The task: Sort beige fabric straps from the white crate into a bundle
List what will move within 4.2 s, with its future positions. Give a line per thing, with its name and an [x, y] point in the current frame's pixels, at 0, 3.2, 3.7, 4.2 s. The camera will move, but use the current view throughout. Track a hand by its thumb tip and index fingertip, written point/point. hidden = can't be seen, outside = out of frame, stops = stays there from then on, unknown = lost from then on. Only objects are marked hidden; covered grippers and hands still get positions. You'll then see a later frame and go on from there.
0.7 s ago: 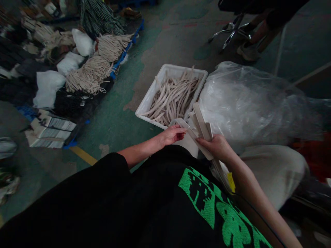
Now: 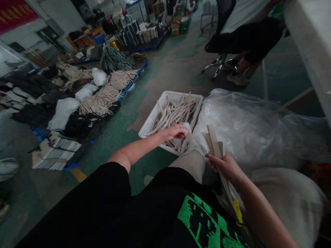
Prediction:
bundle of beige straps: [222, 169] hidden hidden [227, 175]

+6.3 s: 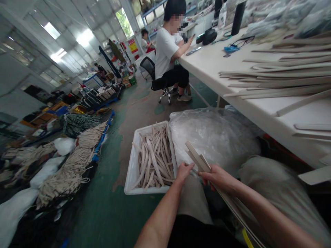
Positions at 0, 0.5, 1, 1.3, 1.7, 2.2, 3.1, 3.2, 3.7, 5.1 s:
bundle of beige straps: [220, 191] [230, 187] [236, 189] [230, 187] [233, 180] [230, 180] [227, 188] [226, 189] [224, 189] [212, 206]
clear plastic sleeve: hidden hidden hidden hidden hidden hidden [181, 189] [181, 190] [130, 176] [173, 180]
left hand: [194, 164]/[191, 166] [197, 174]/[194, 171] [204, 155]/[200, 156] [207, 155]/[203, 155] [189, 158]/[188, 160] [185, 166]/[186, 164] [180, 188]/[178, 197] [177, 192]/[177, 201] [94, 163]/[94, 164] [180, 179]/[184, 179]
right hand: [197, 172]/[205, 181] [206, 168]/[213, 178] [210, 166]/[211, 165] [207, 160]/[209, 161] [212, 157]/[213, 158] [211, 159]/[212, 160] [204, 164]/[203, 166] [203, 165]/[202, 167] [199, 165]/[201, 172] [184, 183]/[195, 190]

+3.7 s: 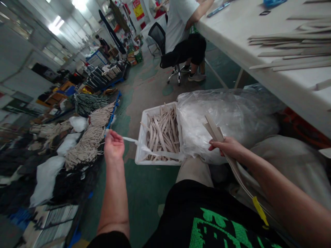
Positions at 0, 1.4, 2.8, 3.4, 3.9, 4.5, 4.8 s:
bundle of beige straps: [232, 163] [219, 174] [215, 174] [222, 179] [221, 178] [221, 177] [214, 175]
beige fabric strap: hidden hidden [184, 152] [188, 159] [186, 160] [189, 165] [183, 160]
clear plastic sleeve: [142, 147] [183, 153] [172, 147] [171, 154] [164, 156] [167, 158] [164, 152]
left hand: [111, 134]/[111, 135] [191, 151]/[193, 152] [177, 147]/[179, 150] [178, 155]/[181, 158] [176, 158]/[178, 162] [179, 161]/[179, 164] [180, 161]/[181, 161]
right hand: [209, 142]/[210, 148] [194, 155]/[203, 162] [196, 164]/[201, 167] [196, 165]/[208, 171] unknown

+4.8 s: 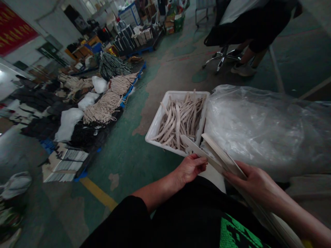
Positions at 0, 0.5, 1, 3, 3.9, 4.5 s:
bundle of beige straps: [246, 189] [248, 190] [249, 189] [266, 183] [268, 194] [275, 192]
beige fabric strap: [209, 159] [215, 166] [214, 159] [190, 106] hidden hidden
clear plastic sleeve: [188, 143] [198, 153] [202, 150] [194, 98] hidden hidden
left hand: [208, 159]/[204, 159] [215, 166]/[210, 165] [214, 162]/[210, 161] [198, 94]/[196, 94] unknown
right hand: [222, 173]/[224, 173] [227, 174]/[226, 173] [224, 169]/[226, 171] [246, 155]/[248, 170] [243, 168]/[248, 184] [248, 169]/[253, 183]

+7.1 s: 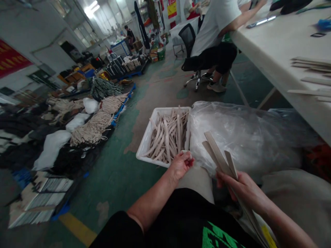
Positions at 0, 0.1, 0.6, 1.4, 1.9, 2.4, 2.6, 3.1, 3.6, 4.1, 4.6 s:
bundle of beige straps: [238, 193] [233, 191] [222, 193] [230, 199] [224, 189] [220, 188] [220, 188] [220, 188] [228, 191] [228, 188] [237, 184]
beige fabric strap: hidden hidden [195, 164] [198, 170] [195, 167] [191, 161] [191, 166] [196, 165] [194, 164] [200, 169] [180, 136]
clear plastic sleeve: [199, 158] [195, 156] [185, 151] [173, 148] [166, 144] [168, 140] [176, 150] [185, 155] [181, 150] [188, 156] [178, 130]
left hand: [190, 150]/[188, 155] [184, 145]/[184, 151] [182, 144]/[183, 149] [185, 155]/[185, 158] [189, 161]/[188, 162] [193, 163]/[192, 164] [191, 162]/[190, 164] [195, 164]/[195, 164] [188, 156]/[186, 158] [204, 172]/[203, 171] [185, 135]/[180, 136]
right hand: [215, 171]/[219, 187] [212, 175]/[220, 192] [202, 181]/[212, 197] [205, 182]/[217, 197] [202, 175]/[208, 182] [201, 172]/[204, 175] [202, 176]/[206, 180] [203, 173]/[205, 175] [204, 175]/[206, 178] [211, 181]/[211, 181] [217, 165]/[221, 174]

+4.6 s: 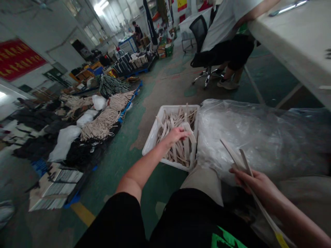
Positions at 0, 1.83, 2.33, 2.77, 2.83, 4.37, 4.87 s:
bundle of beige straps: [253, 189] [252, 196] [254, 194] [248, 189] [248, 190] [245, 197] [263, 192]
clear plastic sleeve: hidden hidden hidden hidden hidden [199, 169] [226, 170]
left hand: [195, 134]/[189, 135] [204, 166]/[204, 164] [207, 165]/[205, 161] unknown
right hand: [230, 167]/[234, 178] [227, 167]/[228, 174] [227, 167]/[230, 174] [227, 167]/[229, 173] [227, 168]/[230, 174] [218, 169]/[215, 171] [236, 159]/[237, 159]

